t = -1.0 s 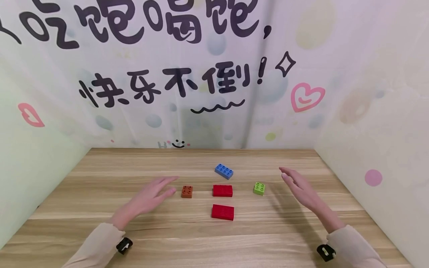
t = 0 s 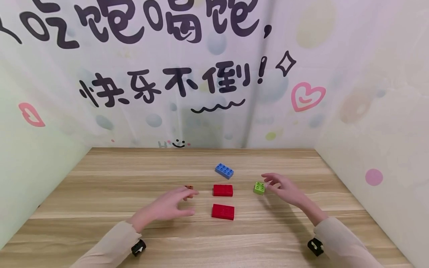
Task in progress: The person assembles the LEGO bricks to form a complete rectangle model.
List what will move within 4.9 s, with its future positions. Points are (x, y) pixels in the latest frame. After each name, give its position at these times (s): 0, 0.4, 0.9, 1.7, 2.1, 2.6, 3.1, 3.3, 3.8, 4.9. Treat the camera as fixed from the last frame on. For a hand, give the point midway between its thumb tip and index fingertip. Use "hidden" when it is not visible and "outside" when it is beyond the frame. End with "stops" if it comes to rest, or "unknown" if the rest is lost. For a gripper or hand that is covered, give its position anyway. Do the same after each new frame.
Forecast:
red rectangular brick: (223, 211) (223, 211) (223, 211) (223, 211) (223, 211) (223, 212) (223, 212) (222, 212) (221, 211) (216, 206)
red rectangular brick: (223, 191) (223, 191) (223, 191) (223, 191) (223, 191) (223, 191) (224, 190) (225, 190) (228, 191) (236, 196)
left hand: (196, 202) (201, 207) (206, 209) (212, 209) (214, 210) (214, 211) (213, 211) (213, 211) (213, 210) (207, 206)
right hand: (262, 181) (255, 184) (247, 186) (237, 188) (234, 189) (231, 190) (230, 190) (231, 190) (235, 191) (244, 195)

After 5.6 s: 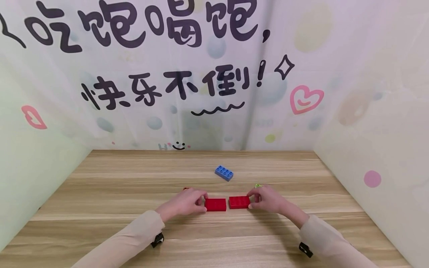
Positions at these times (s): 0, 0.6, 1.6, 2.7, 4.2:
left hand: (206, 205) (209, 205) (210, 205) (204, 186) (209, 170)
right hand: (247, 202) (246, 203) (246, 203) (247, 188) (238, 174)

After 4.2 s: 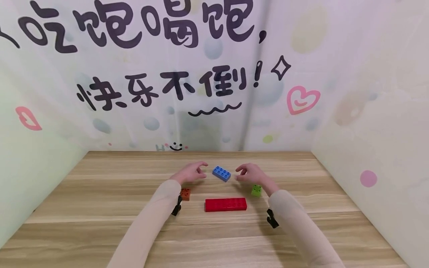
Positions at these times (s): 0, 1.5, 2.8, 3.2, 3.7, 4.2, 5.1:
blue rectangular brick: (222, 173) (222, 177) (222, 177) (224, 180) (225, 182) (225, 186) (226, 198)
left hand: (207, 170) (214, 175) (214, 177) (215, 180) (217, 183) (217, 187) (218, 199)
right hand: (235, 174) (228, 178) (228, 176) (230, 179) (232, 182) (232, 186) (233, 196)

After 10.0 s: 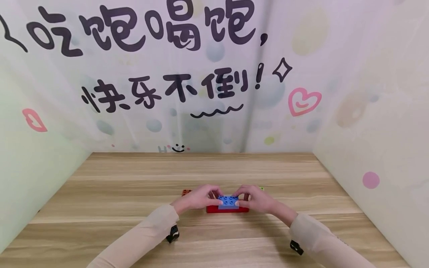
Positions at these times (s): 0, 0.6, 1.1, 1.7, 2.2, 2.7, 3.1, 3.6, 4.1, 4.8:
right hand: (233, 200) (232, 200) (231, 201) (237, 197) (249, 188) (259, 180) (264, 179) (261, 186) (260, 189) (256, 191)

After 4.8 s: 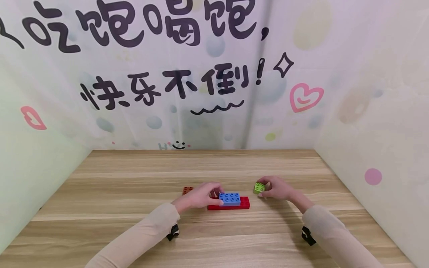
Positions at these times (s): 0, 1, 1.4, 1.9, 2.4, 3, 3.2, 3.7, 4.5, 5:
lime green square brick: (259, 188) (259, 190) (258, 191) (256, 193) (251, 195) (246, 197) stops
right hand: (257, 189) (257, 190) (255, 192) (253, 194) (248, 195) (244, 197) stops

